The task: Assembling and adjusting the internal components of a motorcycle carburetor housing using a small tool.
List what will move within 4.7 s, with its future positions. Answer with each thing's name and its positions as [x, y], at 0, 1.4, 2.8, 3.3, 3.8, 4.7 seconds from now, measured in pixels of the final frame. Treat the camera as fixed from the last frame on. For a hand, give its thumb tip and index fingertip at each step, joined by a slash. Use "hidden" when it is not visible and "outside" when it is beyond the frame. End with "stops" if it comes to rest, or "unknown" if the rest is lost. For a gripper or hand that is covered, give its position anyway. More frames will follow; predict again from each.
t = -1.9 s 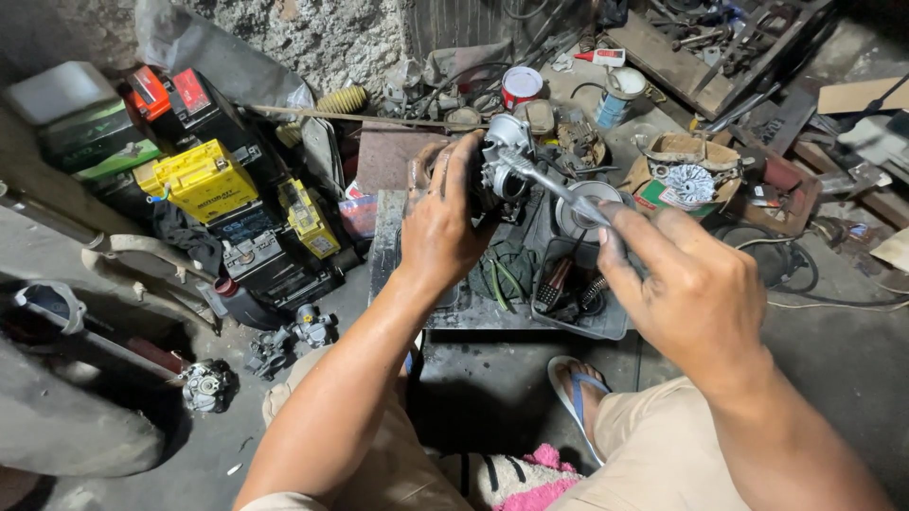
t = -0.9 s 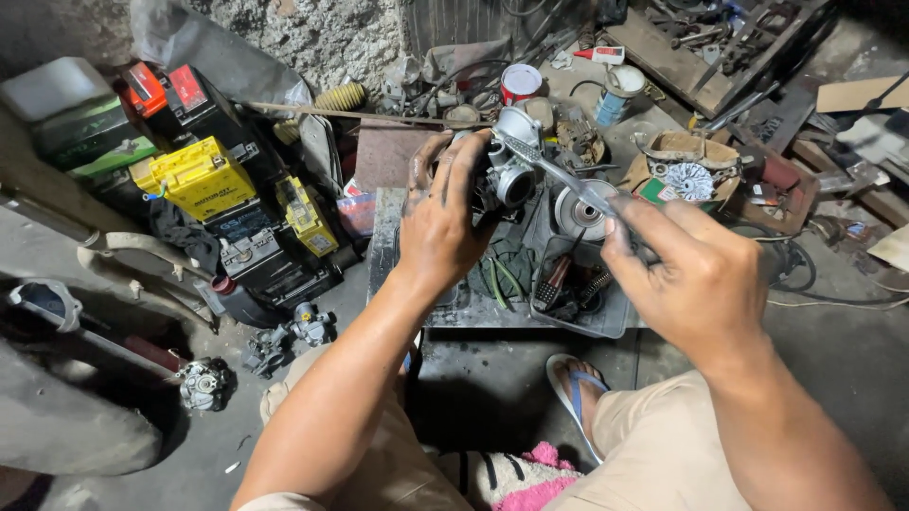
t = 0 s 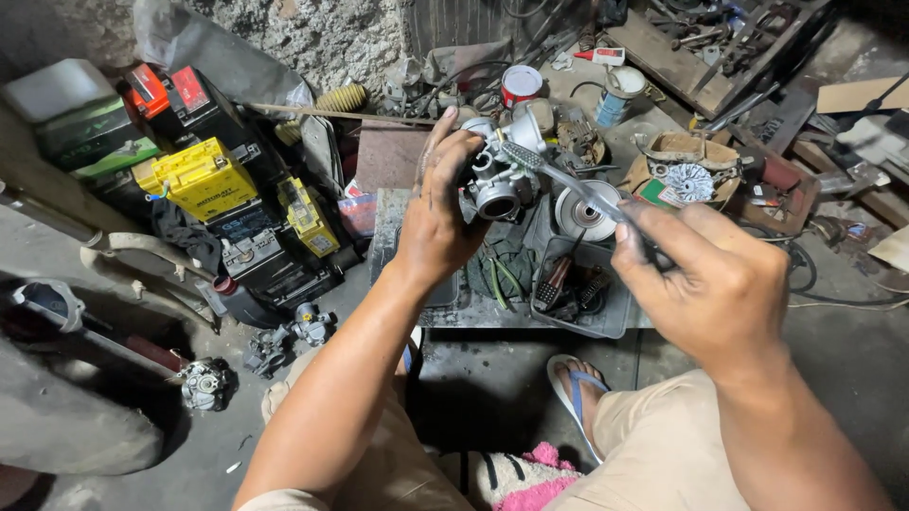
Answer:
silver metal carburetor: [500, 168] [521, 178] [533, 191] [506, 176] [504, 171] [492, 160]
toothbrush with green and grey handle: [585, 196] [628, 136] [585, 135] [587, 188] [575, 198] [584, 191]
left hand: [505, 194]/[471, 143] [468, 192]/[496, 149] [560, 216]/[527, 194] [545, 187]/[505, 180] [534, 188]/[519, 184] [515, 182]/[499, 173]
right hand: [627, 222]/[626, 204] [655, 188]/[646, 181] [575, 181]/[571, 199] [611, 205]/[612, 200] [602, 225]/[610, 207] [603, 227]/[615, 207]

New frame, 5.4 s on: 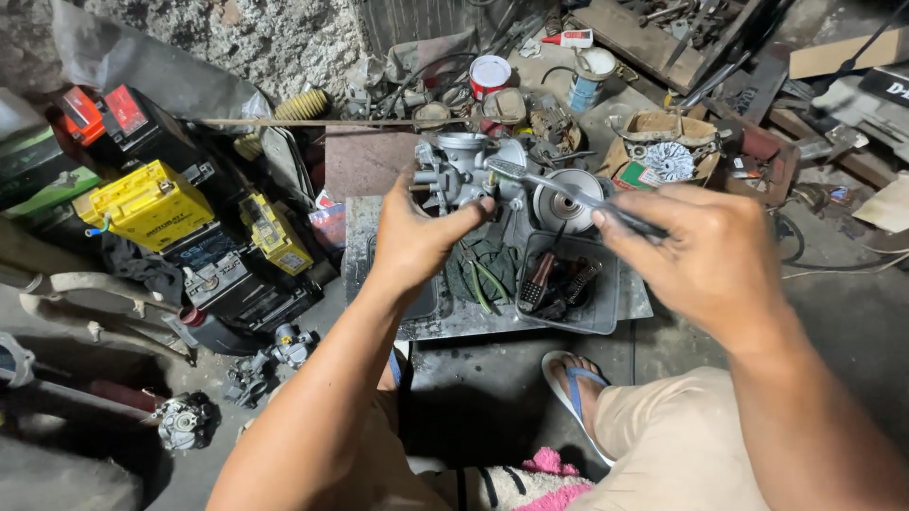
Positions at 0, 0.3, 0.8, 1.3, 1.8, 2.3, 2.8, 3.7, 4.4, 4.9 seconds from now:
silver metal carburetor: [469, 175] [460, 170] [464, 177] [463, 173] [460, 176] [476, 180] [496, 186] [506, 185] [501, 179] [479, 176]
toothbrush with green and grey handle: [577, 196] [570, 192] [557, 213] [560, 197] [569, 179] [574, 176] [582, 190] [607, 206] [588, 196] [587, 198]
left hand: [487, 202]/[422, 161] [485, 199]/[408, 162] [495, 207]/[432, 164] [488, 194]/[438, 176] [500, 213]/[415, 150] [494, 230]/[428, 147] [494, 232]/[456, 156] [476, 208]/[493, 177] [460, 223]/[469, 160] [477, 212]/[445, 146]
right hand: [605, 225]/[613, 198] [597, 219]/[607, 195] [584, 244]/[592, 226] [586, 228]/[591, 211] [589, 218]/[599, 195] [599, 213]/[608, 195] [605, 223]/[613, 206] [633, 239]/[653, 218] [625, 233]/[640, 214] [616, 238]/[625, 224]

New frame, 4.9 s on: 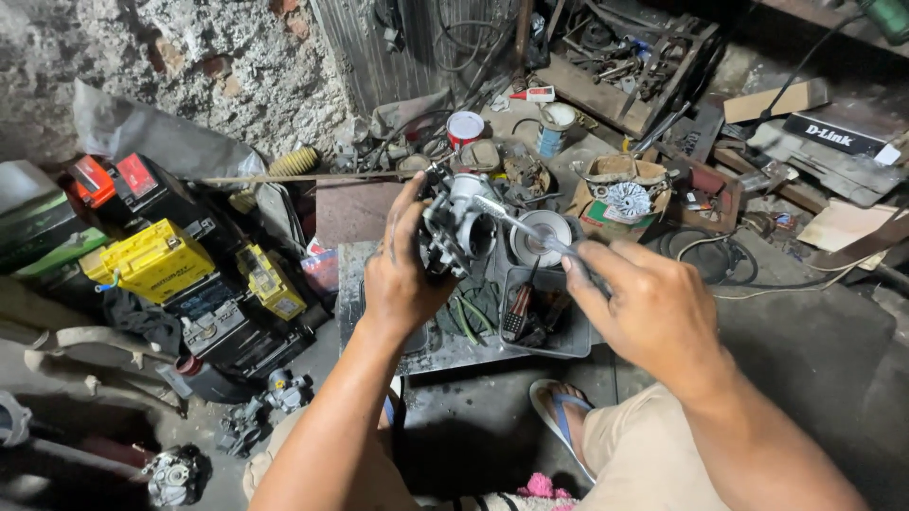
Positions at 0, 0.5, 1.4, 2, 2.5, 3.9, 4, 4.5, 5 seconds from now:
silver metal carburetor: [459, 224] [444, 214] [472, 219] [469, 217] [473, 218] [478, 220] [471, 218] [475, 224] [485, 228]
toothbrush with green and grey handle: [545, 238] [536, 215] [542, 219] [545, 236] [550, 257] [540, 243] [536, 249] [533, 239] [541, 248]
left hand: [459, 253]/[431, 203] [472, 242]/[395, 188] [449, 245]/[453, 215] [442, 239]/[440, 218] [415, 245]/[462, 221] [426, 251]/[465, 223] [439, 246]/[447, 219] [450, 249]/[448, 215] [431, 257]/[467, 222]
right hand: [570, 269]/[577, 258] [562, 237]/[563, 229] [566, 250]/[574, 240] [571, 265]/[580, 247] [574, 275]/[585, 267] [565, 273]/[575, 265] [560, 279]/[570, 270] [568, 269]/[570, 256] [574, 278]/[573, 265]

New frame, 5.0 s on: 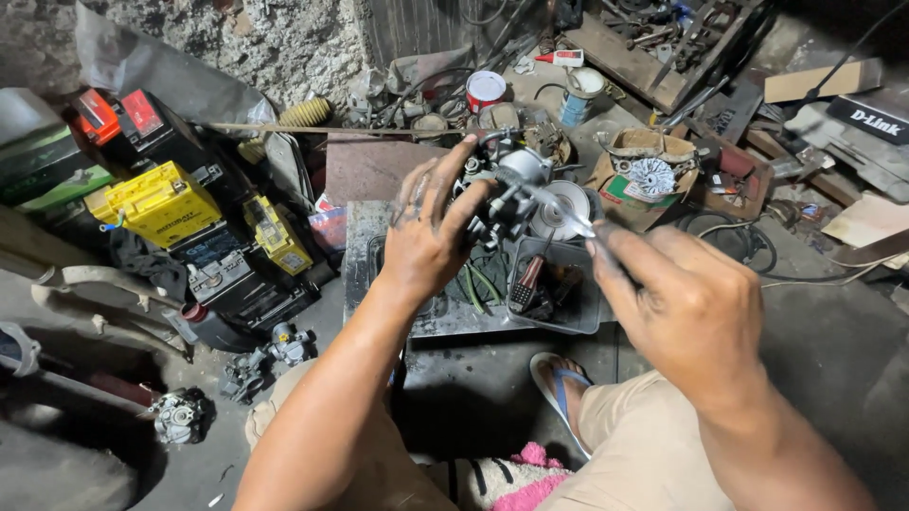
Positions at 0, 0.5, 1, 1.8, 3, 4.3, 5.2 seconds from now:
silver metal carburetor: [504, 189] [472, 174] [496, 183] [493, 177] [488, 177] [499, 185] [499, 189]
toothbrush with green and grey handle: [565, 213] [597, 197] [562, 223] [584, 240] [566, 224] [569, 219] [574, 224]
left hand: [444, 217]/[487, 180] [470, 198]/[425, 158] [457, 199]/[470, 175] [441, 197]/[472, 173] [441, 202]/[474, 164] [456, 218]/[475, 168] [459, 220]/[474, 169]
right hand: [598, 247]/[600, 234] [629, 231]/[642, 212] [589, 253]/[596, 242] [606, 260]/[615, 252] [593, 248]/[601, 243] [594, 251]/[600, 241] [607, 258]/[612, 248]

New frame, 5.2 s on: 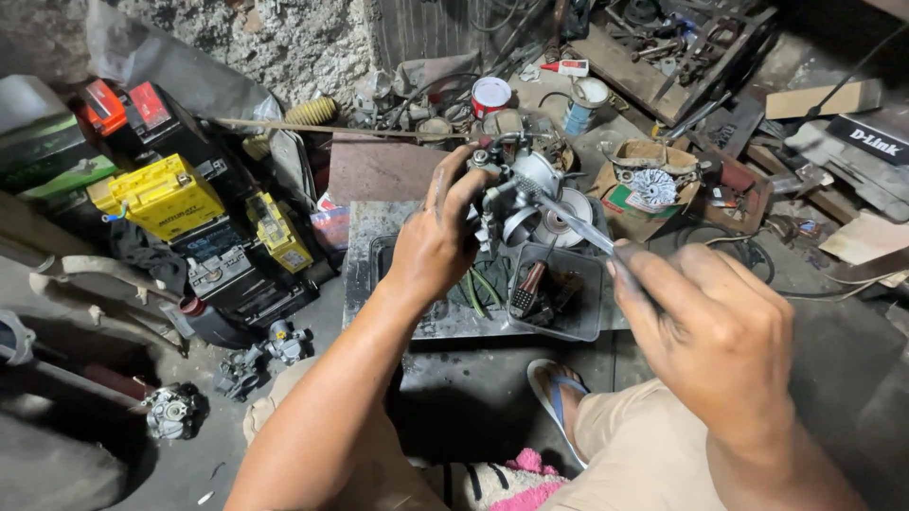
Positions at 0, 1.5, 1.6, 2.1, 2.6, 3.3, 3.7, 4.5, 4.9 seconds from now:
silver metal carburetor: [508, 193] [516, 194] [502, 182] [505, 187] [479, 171] [453, 155] [456, 158] [458, 161] [461, 167]
toothbrush with green and grey handle: [585, 230] [599, 212] [602, 224] [587, 201] [581, 199] [555, 184] [554, 182] [539, 191] [533, 196]
left hand: [467, 222]/[485, 171] [472, 224]/[499, 175] [472, 221]/[475, 159] [460, 228]/[474, 165] [466, 214]/[433, 138] [493, 195]/[413, 145] [487, 180]/[438, 166] [457, 161]/[464, 175] [445, 156]/[483, 178]
right hand: [616, 265]/[623, 255] [626, 251]/[632, 241] [626, 256]/[633, 246] [614, 235]/[622, 230] [609, 238]/[617, 234] [595, 229]/[602, 218] [577, 218]/[581, 204] [556, 223]/[562, 209] [550, 222]/[555, 210]

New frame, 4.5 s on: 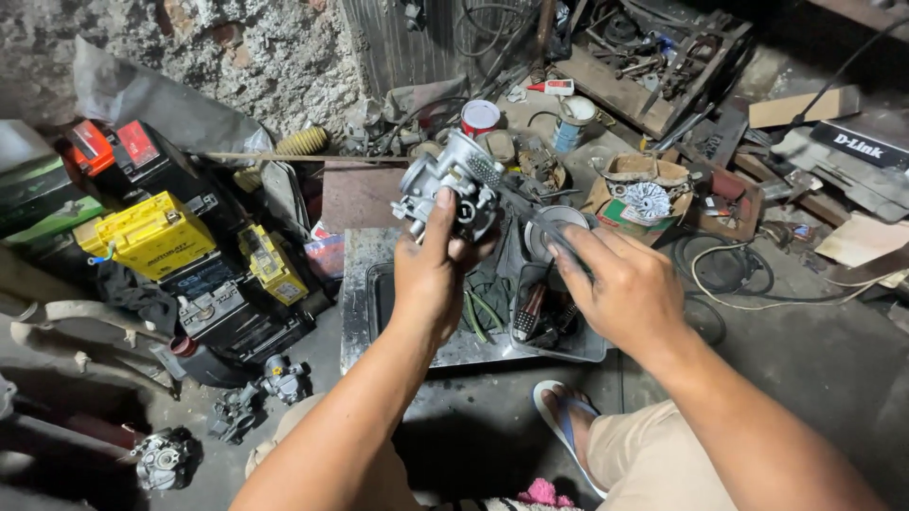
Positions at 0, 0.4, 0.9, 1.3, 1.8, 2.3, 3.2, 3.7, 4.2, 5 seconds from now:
silver metal carburetor: [452, 192] [455, 198] [456, 199] [455, 196] [452, 199] [469, 211] stops
toothbrush with green and grey handle: [537, 217] [531, 222] [530, 225] [536, 226] [541, 232] [559, 231] [547, 249] [558, 242] [552, 242] [571, 240]
left hand: [451, 192]/[458, 205] [439, 188]/[478, 207] [461, 194]/[450, 204] [460, 191]/[441, 201] [449, 191]/[439, 206] [462, 192]/[453, 206] [457, 211]/[393, 198] [422, 199]/[448, 207] [434, 205]/[435, 199] [432, 201]/[416, 197]
right hand: [556, 249]/[562, 235] [550, 248]/[554, 235] [555, 254]/[554, 240] [567, 260]/[564, 242] [574, 267]/[566, 246] [589, 255]/[587, 241] [577, 277]/[597, 269] [583, 266]/[598, 255] [586, 271]/[600, 257] [599, 265]/[612, 260]

